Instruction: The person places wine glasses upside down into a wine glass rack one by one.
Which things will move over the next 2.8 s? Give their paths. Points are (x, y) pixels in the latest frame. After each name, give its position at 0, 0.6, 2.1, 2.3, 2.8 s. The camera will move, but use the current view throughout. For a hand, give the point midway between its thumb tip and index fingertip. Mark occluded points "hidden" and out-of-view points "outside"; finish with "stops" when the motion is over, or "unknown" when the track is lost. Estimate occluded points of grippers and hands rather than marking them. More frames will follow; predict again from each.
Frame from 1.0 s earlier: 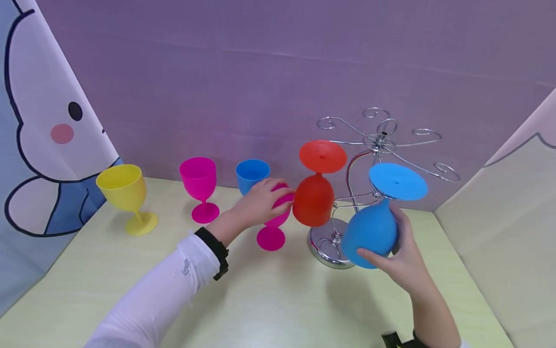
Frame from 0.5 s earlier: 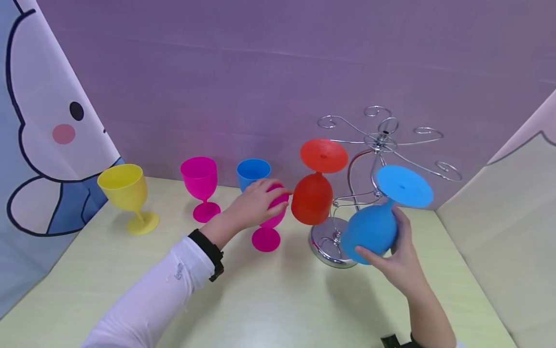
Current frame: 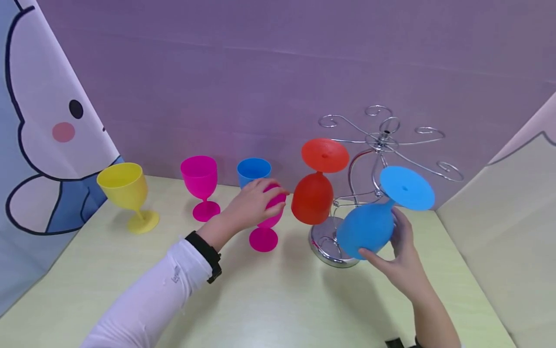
right hand: (369, 226) (384, 224) (433, 133) (428, 133) (420, 133)

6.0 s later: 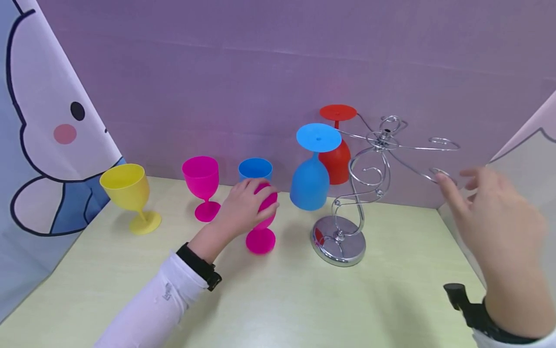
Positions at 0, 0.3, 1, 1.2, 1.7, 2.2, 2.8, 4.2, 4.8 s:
pink plastic wine glass: (263, 211) (262, 208) (257, 219) (256, 223) (259, 231) (261, 233) (274, 245) (315, 266) (320, 268)
left hand: (274, 197) (272, 195) (258, 200) (251, 203) (241, 207) (232, 201) (250, 207) (291, 236) (299, 244)
right hand: (440, 179) (446, 170) (401, 210) (380, 229) (329, 250) (322, 259) (318, 268) (308, 271) (306, 273)

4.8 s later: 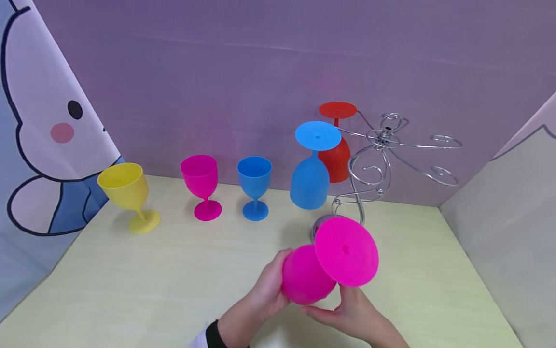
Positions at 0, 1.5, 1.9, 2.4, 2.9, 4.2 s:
pink plastic wine glass: (320, 268) (323, 275) (323, 274) (322, 274) (339, 254) (387, 202)
left hand: (298, 244) (307, 251) (308, 252) (307, 251) (268, 215) (146, 152)
right hand: (306, 274) (304, 283) (305, 280) (304, 281) (323, 258) (376, 201)

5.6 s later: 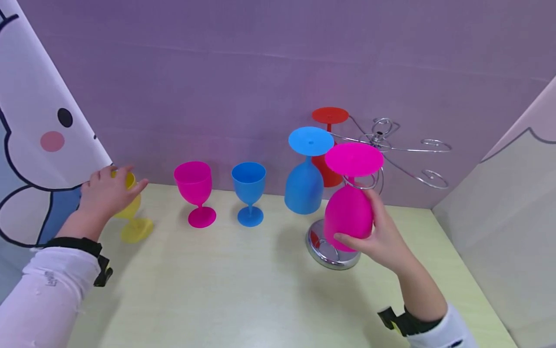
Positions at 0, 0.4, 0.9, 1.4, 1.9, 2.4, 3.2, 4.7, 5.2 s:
pink plastic wine glass: (350, 207) (351, 208) (351, 212) (350, 214) (347, 215) (344, 216) stops
right hand: (340, 210) (342, 210) (344, 211) (343, 214) (342, 215) (341, 216) (345, 215) (436, 148) (427, 145)

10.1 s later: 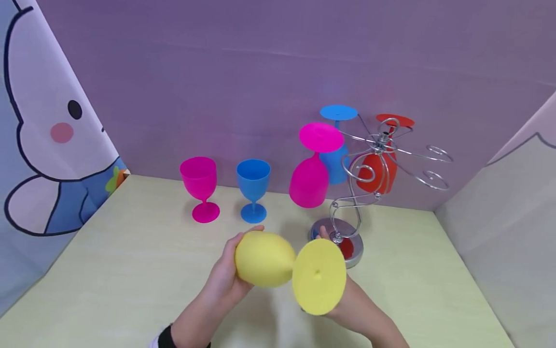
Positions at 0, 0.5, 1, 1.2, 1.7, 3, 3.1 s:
yellow plastic wine glass: (276, 262) (281, 266) (292, 279) (294, 282) (294, 285) (303, 286) (308, 279)
left hand: (252, 224) (266, 239) (280, 257) (281, 260) (284, 262) (286, 259) (277, 245)
right hand: (306, 264) (293, 277) (289, 286) (286, 288) (285, 293) (295, 287) (299, 282)

